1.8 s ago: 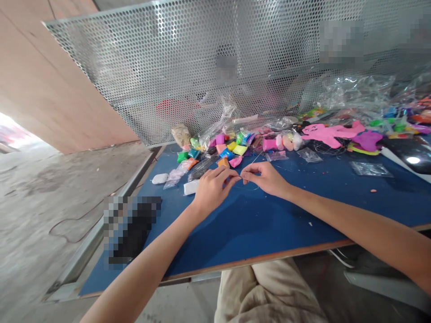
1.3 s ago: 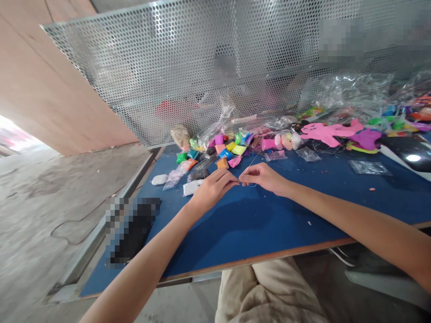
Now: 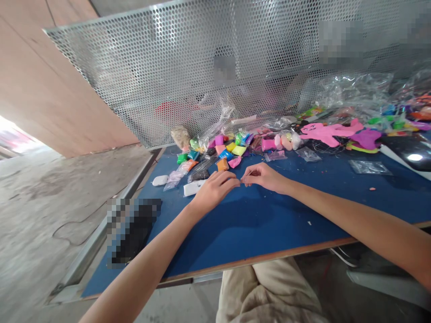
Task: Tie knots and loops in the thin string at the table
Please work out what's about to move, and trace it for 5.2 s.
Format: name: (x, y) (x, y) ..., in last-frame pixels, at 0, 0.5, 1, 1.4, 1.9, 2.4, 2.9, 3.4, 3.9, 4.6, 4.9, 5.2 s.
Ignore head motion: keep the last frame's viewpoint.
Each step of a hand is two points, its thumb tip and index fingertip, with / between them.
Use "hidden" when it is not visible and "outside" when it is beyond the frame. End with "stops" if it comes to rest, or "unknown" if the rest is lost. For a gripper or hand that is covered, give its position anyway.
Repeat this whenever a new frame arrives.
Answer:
thin white string: (242, 182) (241, 183) (242, 184) (241, 182) (242, 185) (244, 178) (246, 191) (248, 195) (249, 192) (249, 190) (245, 189) (244, 189)
left hand: (236, 187)/(239, 186) (235, 187)/(238, 185) (237, 191)/(240, 185) (235, 183)/(235, 180) (235, 191)/(239, 187) (238, 196)/(241, 189) (239, 195)/(241, 191) (241, 196)/(240, 189) (237, 202)/(234, 195) (236, 197)/(233, 194) (237, 185)/(235, 191) (239, 185)/(236, 190)
right hand: (242, 182)/(243, 184) (241, 183)/(241, 185) (241, 183)/(241, 186) (240, 179)/(242, 183) (240, 186)/(242, 190) (239, 187)/(244, 192) (240, 187)/(245, 190) (243, 182)/(243, 183) (249, 184)/(249, 185) (248, 178)/(251, 178) (244, 180)/(245, 181) (243, 181)/(243, 181)

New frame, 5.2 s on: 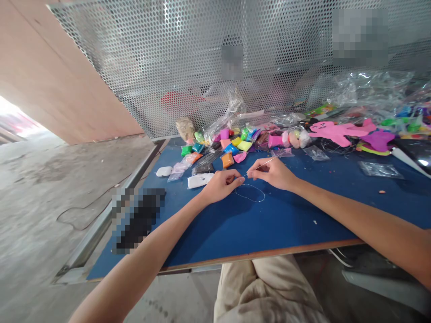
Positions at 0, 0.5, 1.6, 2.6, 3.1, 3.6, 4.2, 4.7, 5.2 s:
left hand: (245, 180)/(241, 185) (242, 186)/(239, 186) (242, 186)/(242, 186) (239, 186)/(242, 188) (241, 192)/(240, 190) stops
right hand: (249, 175)/(249, 176) (251, 179)/(250, 181) (247, 181)/(247, 189) (247, 184)/(245, 182) (248, 187)/(247, 182) (249, 189)/(246, 187) (248, 191)/(247, 192) (247, 189)/(247, 192) (246, 188)/(244, 188)

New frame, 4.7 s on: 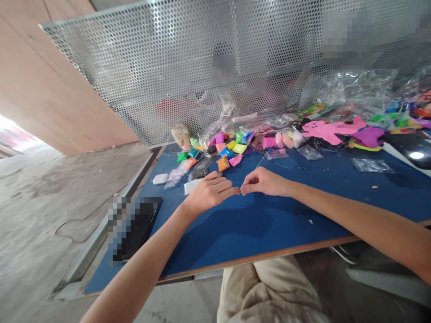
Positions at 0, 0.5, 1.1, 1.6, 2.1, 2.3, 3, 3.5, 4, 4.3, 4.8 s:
left hand: (235, 192)/(235, 192) (238, 194)/(233, 190) (236, 192)/(235, 190) (235, 188)/(238, 187) (236, 189)/(238, 185) (235, 188)/(238, 185) (238, 190)/(241, 187) (239, 192)/(242, 189) (243, 195)/(244, 191) stops
right hand: (241, 193)/(243, 195) (241, 191)/(239, 192) (242, 191)/(242, 193) (240, 187)/(241, 190) (241, 185)/(242, 189) (241, 184)/(242, 187) (244, 186)/(244, 187) (244, 187)/(246, 189) (245, 190)/(246, 191) (247, 192)/(246, 191) (246, 193)/(246, 192)

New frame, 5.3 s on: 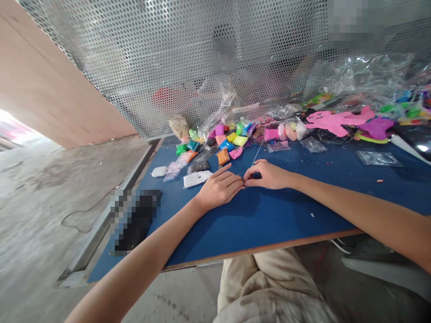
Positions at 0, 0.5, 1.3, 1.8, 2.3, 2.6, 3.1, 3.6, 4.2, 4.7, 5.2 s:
thin white string: (249, 176) (247, 172) (244, 171) (242, 174) (242, 173) (243, 171) (246, 165) (243, 169) (243, 172) (246, 174) (247, 178)
left hand: (242, 188)/(245, 185) (239, 184)/(243, 181) (231, 181)/(241, 177) (228, 180)/(239, 179) (228, 180)/(235, 179) (231, 179)/(236, 176) (235, 175)/(236, 172) (233, 175)/(239, 172) (237, 175)/(238, 172) (239, 175)/(239, 175) (240, 177)/(241, 177)
right hand: (245, 185)/(245, 185) (245, 182)/(244, 183) (243, 178)/(243, 179) (241, 179)/(241, 182) (239, 181)/(239, 182) (240, 179)/(239, 181) (243, 174)/(241, 176) (241, 172)/(241, 175) (242, 174)/(242, 173) (242, 173)/(243, 176) (244, 173)/(245, 178)

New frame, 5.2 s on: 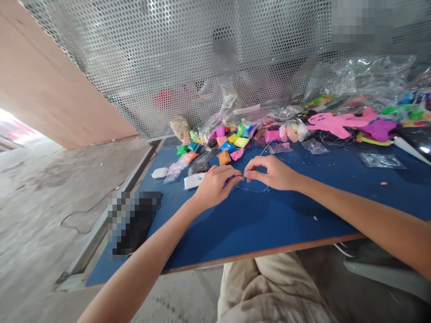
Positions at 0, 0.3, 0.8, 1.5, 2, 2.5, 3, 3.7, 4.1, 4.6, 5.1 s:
thin white string: (249, 180) (249, 180) (246, 182) (244, 187) (246, 191) (245, 193) (246, 191) (245, 188) (247, 188) (247, 184) (246, 182)
left hand: (241, 179)/(242, 179) (241, 183)/(242, 181) (239, 181)/(238, 170) (233, 179)/(240, 177) (235, 186)/(243, 181) (234, 187)/(241, 184) (236, 184)/(240, 181) (235, 179)/(239, 177) (237, 179)/(239, 177) (239, 174)/(234, 159) (239, 177)/(236, 173)
right hand: (245, 175)/(247, 180) (245, 176)/(247, 182) (242, 176)/(243, 180) (242, 181)/(242, 182) (241, 182)/(247, 191) (242, 187)/(248, 192) (243, 184)/(247, 189) (241, 177)/(247, 191) (244, 178)/(250, 190) (247, 175)/(251, 186) (246, 176)/(244, 178)

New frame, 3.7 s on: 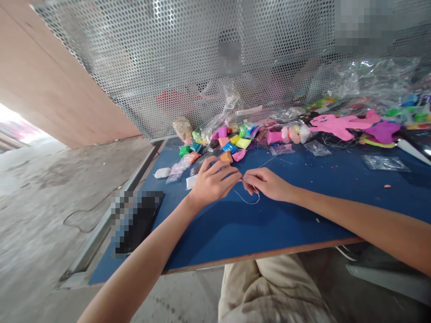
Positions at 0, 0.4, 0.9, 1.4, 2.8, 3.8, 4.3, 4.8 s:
left hand: (237, 180)/(241, 177) (239, 180)/(242, 178) (241, 175)/(236, 159) (241, 178)/(239, 174) (242, 183)/(242, 183) (242, 187)/(241, 183) (237, 184)/(239, 182) (238, 180)/(237, 178)
right hand: (243, 178)/(249, 191) (246, 179)/(253, 191) (249, 176)/(253, 187) (249, 177)/(246, 178) (247, 177)/(246, 178) (245, 174)/(249, 181) (245, 176)/(247, 181) (245, 176)/(245, 180)

